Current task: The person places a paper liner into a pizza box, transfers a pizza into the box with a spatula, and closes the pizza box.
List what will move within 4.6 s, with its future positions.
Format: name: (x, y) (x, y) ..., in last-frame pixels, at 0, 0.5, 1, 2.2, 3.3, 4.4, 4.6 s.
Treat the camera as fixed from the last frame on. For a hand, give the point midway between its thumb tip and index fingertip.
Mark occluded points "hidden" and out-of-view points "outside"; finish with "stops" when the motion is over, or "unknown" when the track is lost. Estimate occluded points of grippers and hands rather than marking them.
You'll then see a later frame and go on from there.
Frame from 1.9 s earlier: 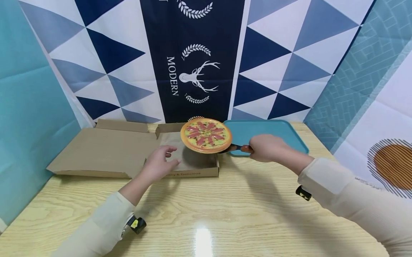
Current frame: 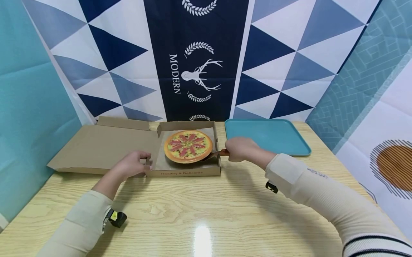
metal spatula with wooden handle: (216, 154) (214, 153) (211, 148) (214, 149) (223, 147) (242, 143) (241, 142)
right hand: (239, 156) (235, 153) (226, 153) (237, 146) (244, 131) (276, 143) (275, 146)

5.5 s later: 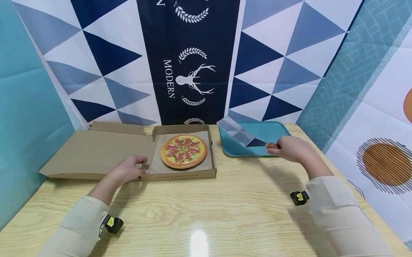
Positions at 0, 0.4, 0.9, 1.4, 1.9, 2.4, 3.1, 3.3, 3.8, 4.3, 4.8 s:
metal spatula with wooden handle: (254, 143) (267, 142) (273, 142) (274, 146) (275, 147) (282, 145) stops
right hand: (282, 154) (287, 158) (289, 157) (290, 158) (294, 158) (297, 154) (284, 148) (276, 151) (245, 153) (228, 152) (221, 150)

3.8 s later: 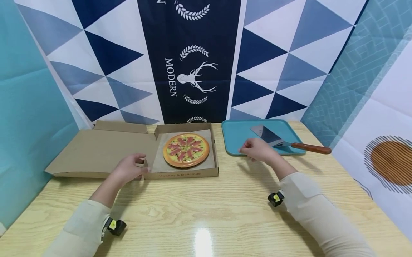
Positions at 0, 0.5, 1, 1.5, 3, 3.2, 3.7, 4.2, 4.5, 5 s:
toy pizza: (186, 150) (186, 150) (186, 150) (186, 150) (187, 154) (187, 155) (187, 157) stops
left hand: (154, 161) (144, 166) (133, 182) (108, 174) (100, 154) (100, 154) (102, 152) (107, 149) (111, 147) (115, 143)
right hand: (248, 151) (230, 151) (224, 149) (222, 151) (222, 161) (222, 163) (222, 167) (221, 170) (221, 172) (219, 174)

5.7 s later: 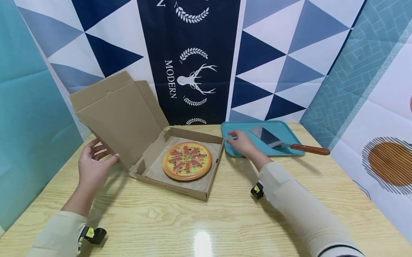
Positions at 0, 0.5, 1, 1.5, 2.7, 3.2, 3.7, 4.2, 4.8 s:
toy pizza: (187, 161) (187, 161) (187, 161) (185, 162) (183, 167) (182, 168) (182, 168) (186, 164) (187, 163)
cardboard pizza box: (154, 146) (154, 146) (154, 145) (155, 145) (162, 143) (166, 142) (172, 141) (179, 138) (181, 136)
left hand: (116, 148) (117, 148) (119, 144) (121, 141) (127, 134) (132, 131) (139, 127) (149, 122) (152, 120)
right hand: (233, 137) (230, 138) (229, 140) (229, 144) (232, 158) (233, 164) (233, 170) stops

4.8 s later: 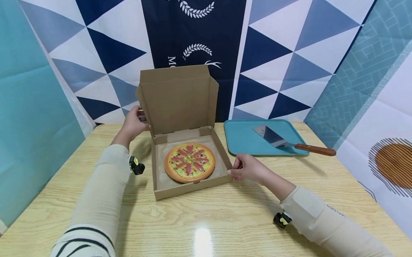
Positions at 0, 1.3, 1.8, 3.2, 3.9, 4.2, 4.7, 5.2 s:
cardboard pizza box: (184, 135) (184, 135) (186, 134) (190, 128) (190, 129) (190, 132) (191, 135) (192, 137)
left hand: (155, 118) (152, 108) (151, 108) (160, 103) (157, 99) (153, 94) (156, 97) (158, 101)
right hand: (239, 172) (227, 100) (227, 100) (229, 94) (227, 93) (232, 89) (233, 91) (232, 98)

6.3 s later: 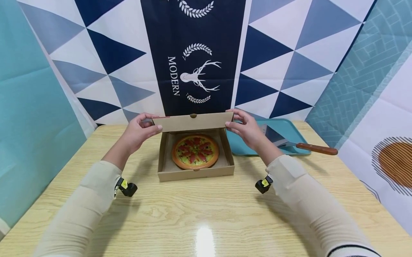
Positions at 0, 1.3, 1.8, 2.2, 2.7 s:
left hand: (167, 123) (171, 154) (171, 159) (173, 162) (181, 163)
right hand: (233, 117) (233, 149) (234, 155) (235, 156) (226, 157)

